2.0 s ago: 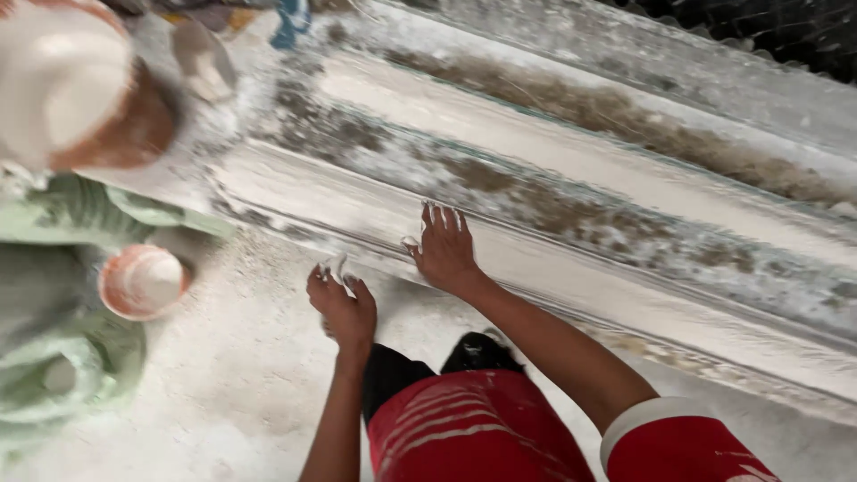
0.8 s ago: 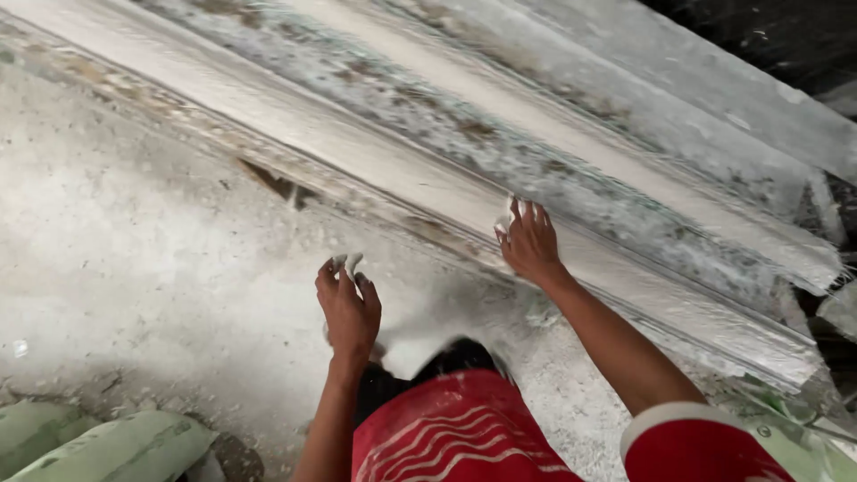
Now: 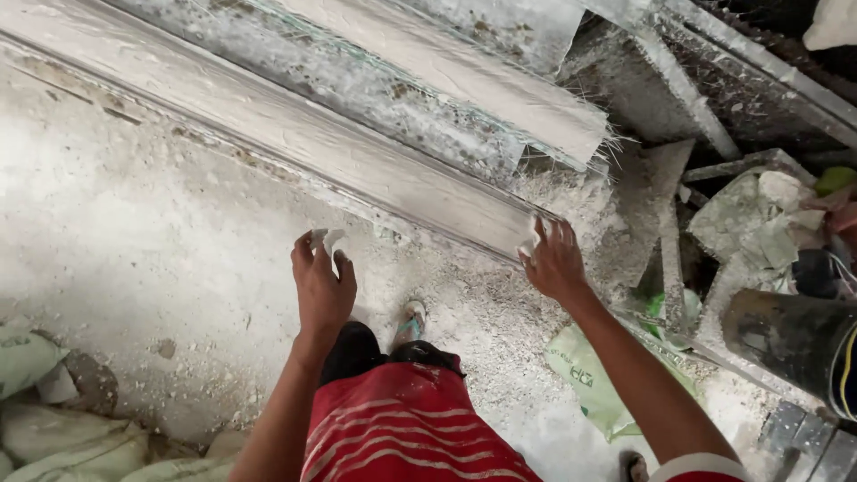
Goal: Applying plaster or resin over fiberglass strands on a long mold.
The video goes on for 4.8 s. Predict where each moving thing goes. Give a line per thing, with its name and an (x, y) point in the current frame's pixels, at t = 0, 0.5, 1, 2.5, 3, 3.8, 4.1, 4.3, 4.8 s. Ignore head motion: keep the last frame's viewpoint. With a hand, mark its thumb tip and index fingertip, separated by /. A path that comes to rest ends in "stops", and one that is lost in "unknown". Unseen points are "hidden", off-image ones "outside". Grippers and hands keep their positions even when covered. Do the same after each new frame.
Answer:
left hand: (339, 256)/(331, 237) (300, 280)/(290, 259) (141, 237)/(124, 217) outside outside outside outside outside outside
right hand: (518, 249)/(542, 219) (459, 227)/(454, 192) (258, 132)/(238, 82) outside outside outside outside outside outside

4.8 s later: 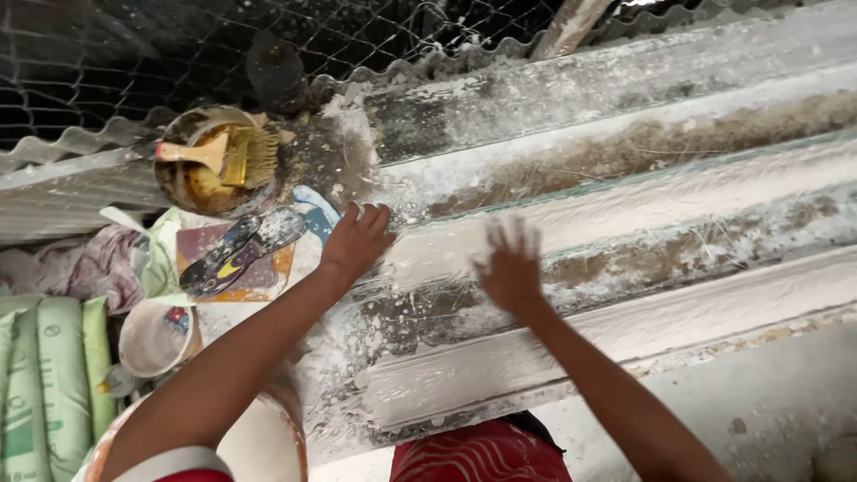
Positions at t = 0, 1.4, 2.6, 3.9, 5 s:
left hand: (378, 244)/(392, 231) (756, 152)/(775, 139) outside outside outside
right hand: (470, 256)/(491, 228) (821, 229)/(848, 203) outside outside outside

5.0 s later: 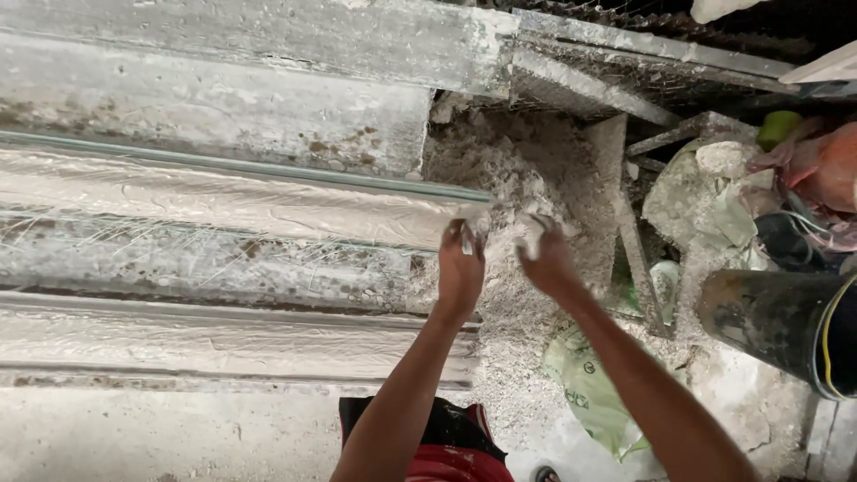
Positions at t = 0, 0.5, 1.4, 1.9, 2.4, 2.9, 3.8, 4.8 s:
left hand: (476, 229)/(482, 224) (455, 249)/(444, 220) (448, 273)/(440, 282) (389, 270)/(380, 259) (254, 241)/(245, 236) (42, 212)/(36, 207) outside outside
right hand: (516, 249)/(522, 228) (482, 243)/(483, 233) (485, 256)/(491, 236) (389, 234)/(359, 208) (239, 220)/(226, 190) outside outside outside

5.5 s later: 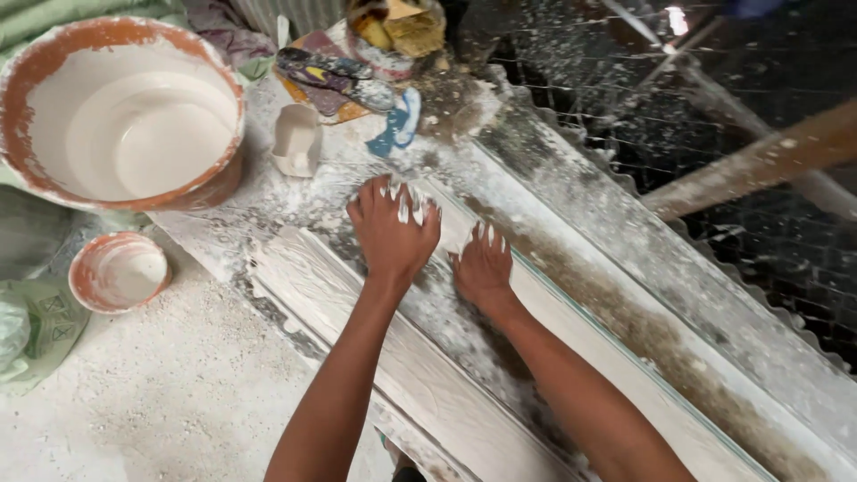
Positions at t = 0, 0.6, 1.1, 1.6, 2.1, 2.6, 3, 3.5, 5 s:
left hand: (433, 207)/(409, 193) outside outside outside outside outside outside outside (355, 383)/(328, 359)
right hand: (452, 256)/(479, 227) (702, 475)/(728, 445) outside outside outside outside outside outside (396, 191)/(403, 171)

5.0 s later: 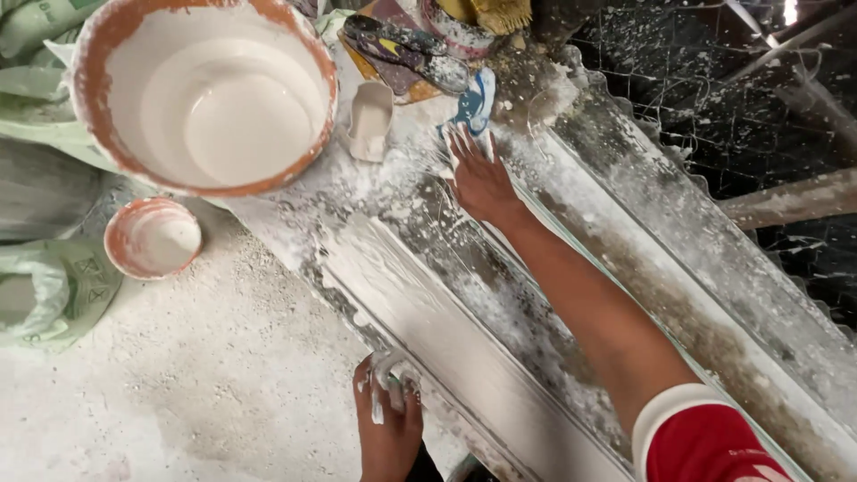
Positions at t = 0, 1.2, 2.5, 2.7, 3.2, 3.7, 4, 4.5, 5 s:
left hand: (412, 385)/(385, 360) (444, 219)/(448, 200) (501, 232)/(502, 202) (514, 251)/(511, 224) (724, 366)/(734, 326) outside outside outside outside
right hand: (452, 179)/(460, 157) (629, 323)/(634, 318) (552, 288)/(559, 250) (557, 303)/(576, 265) (737, 404)/(740, 397) outside outside outside outside

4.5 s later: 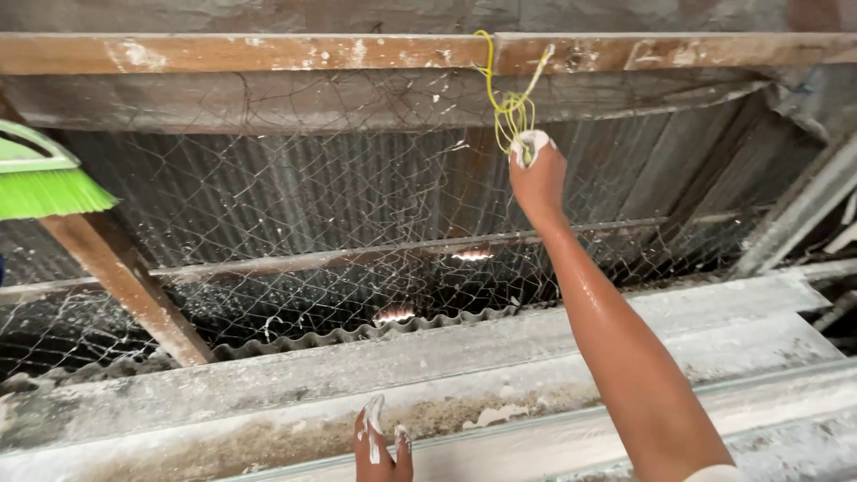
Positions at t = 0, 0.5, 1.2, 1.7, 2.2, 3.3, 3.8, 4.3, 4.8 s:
yellow string loop: (520, 131) (544, 78) (504, 222) outside outside outside stops
yellow string loop: (520, 131) (543, 78) (500, 228) outside outside outside outside outside outside
left hand: (397, 431)/(377, 400) (402, 440)/(378, 407) outside/(356, 453) outside outside outside outside outside outside
right hand: (513, 147)/(523, 139) (546, 109)/(551, 101) (502, 269)/(506, 258) outside outside outside outside outside outside

